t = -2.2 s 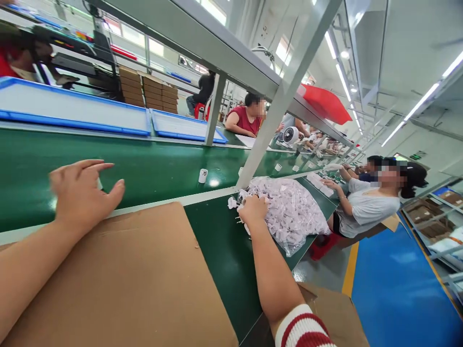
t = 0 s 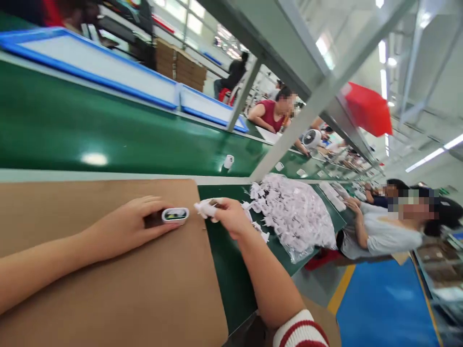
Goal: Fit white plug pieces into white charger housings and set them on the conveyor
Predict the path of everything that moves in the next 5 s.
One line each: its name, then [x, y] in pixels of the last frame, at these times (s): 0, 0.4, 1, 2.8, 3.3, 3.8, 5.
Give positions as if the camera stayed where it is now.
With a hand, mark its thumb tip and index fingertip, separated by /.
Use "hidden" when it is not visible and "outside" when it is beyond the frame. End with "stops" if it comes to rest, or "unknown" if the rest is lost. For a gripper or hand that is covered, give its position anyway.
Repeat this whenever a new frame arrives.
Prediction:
white charger housing: [174, 215] [160, 227] [150, 230] hidden hidden hidden outside
white two-pin plug piece: [205, 208] [189, 215] [178, 221] hidden hidden hidden outside
white charger housing: [229, 162] [229, 162] [229, 162] hidden hidden [158, 162] [172, 223]
white two-pin plug piece: hidden hidden hidden hidden hidden [206, 203] [164, 223]
left hand: [177, 224]/[173, 216] [178, 232]/[178, 230] [178, 233]/[168, 238] unknown
right hand: [194, 210]/[197, 212] [179, 217]/[183, 211] [190, 222]/[173, 216] [230, 213]/[238, 198] unknown

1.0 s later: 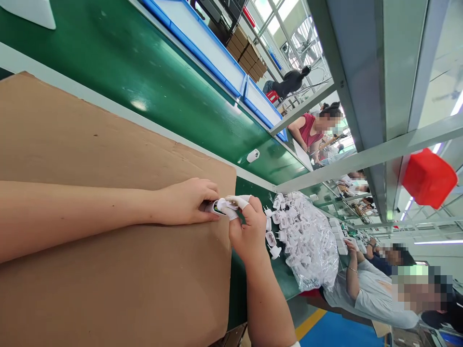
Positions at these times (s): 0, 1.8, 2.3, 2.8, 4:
white charger housing: [216, 207] hidden hidden hidden [101, 44]
white two-pin plug piece: [226, 205] hidden hidden hidden [97, 21]
white charger housing: [253, 155] hidden hidden [216, 141] [215, 203]
white two-pin plug piece: hidden hidden hidden [247, 198] [227, 205]
right hand: [234, 210]/[223, 199] [257, 215]/[267, 204] unknown

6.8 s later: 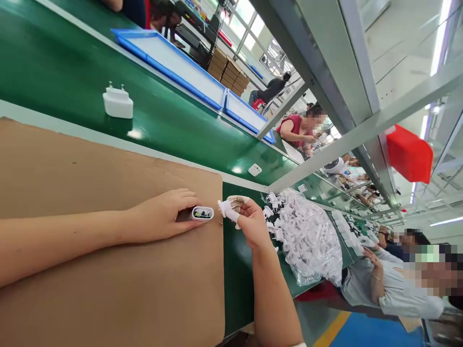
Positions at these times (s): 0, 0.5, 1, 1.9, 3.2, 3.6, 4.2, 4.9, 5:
white charger housing: [203, 213] [209, 214] [205, 214] [201, 213] hidden hidden [82, 89] stops
white two-pin plug piece: [226, 208] [207, 208] [203, 213] [203, 212] hidden hidden [78, 73] stops
white charger housing: [255, 170] [255, 170] [255, 170] [255, 170] hidden hidden [203, 160] [205, 213] [206, 211]
white two-pin plug piece: hidden hidden hidden hidden hidden hidden [241, 197] [226, 205] [224, 205]
left hand: [205, 218]/[204, 215] [205, 220]/[197, 221] [204, 220]/[192, 223] [205, 218]/[193, 223] unknown
right hand: [225, 211]/[227, 201] [211, 215]/[210, 203] [216, 216]/[202, 210] [220, 217]/[207, 216] [243, 206]/[258, 197] [249, 203]/[254, 194] [234, 197]/[241, 189] [222, 204]/[227, 191] [219, 206]/[227, 194]

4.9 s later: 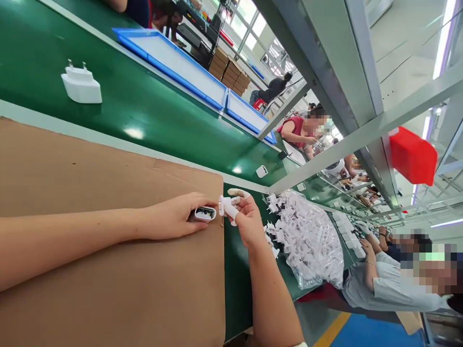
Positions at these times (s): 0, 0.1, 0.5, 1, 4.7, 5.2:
white charger housing: [205, 214] [204, 211] [198, 213] [197, 210] [97, 97] [97, 97]
white two-pin plug piece: [226, 206] [223, 206] [219, 206] [221, 208] [94, 83] [94, 83]
white charger housing: [261, 172] [261, 172] [261, 172] [261, 172] [204, 213] [213, 216]
white two-pin plug piece: hidden hidden hidden hidden [234, 205] [209, 211]
left hand: [211, 222]/[216, 212] [210, 221]/[216, 211] [203, 232]/[211, 198] [202, 231]/[211, 201] [214, 219]/[210, 214] [210, 218]/[204, 221]
right hand: [222, 206]/[227, 192] [219, 207]/[227, 195] [217, 207]/[223, 197] [218, 207]/[226, 196] [232, 207]/[232, 197] [220, 214]/[209, 202]

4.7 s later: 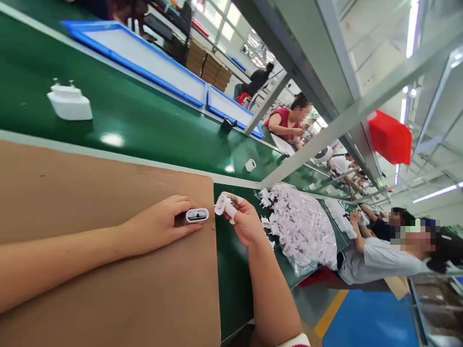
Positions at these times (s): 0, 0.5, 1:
white charger housing: [197, 215] [187, 216] [187, 217]
white two-pin plug piece: [223, 204] [197, 214] [199, 215]
left hand: [203, 221]/[200, 216] [199, 221]/[194, 224] [201, 222]/[191, 225]
right hand: [221, 206]/[221, 196] [209, 216]/[196, 205] [211, 218]/[196, 215]

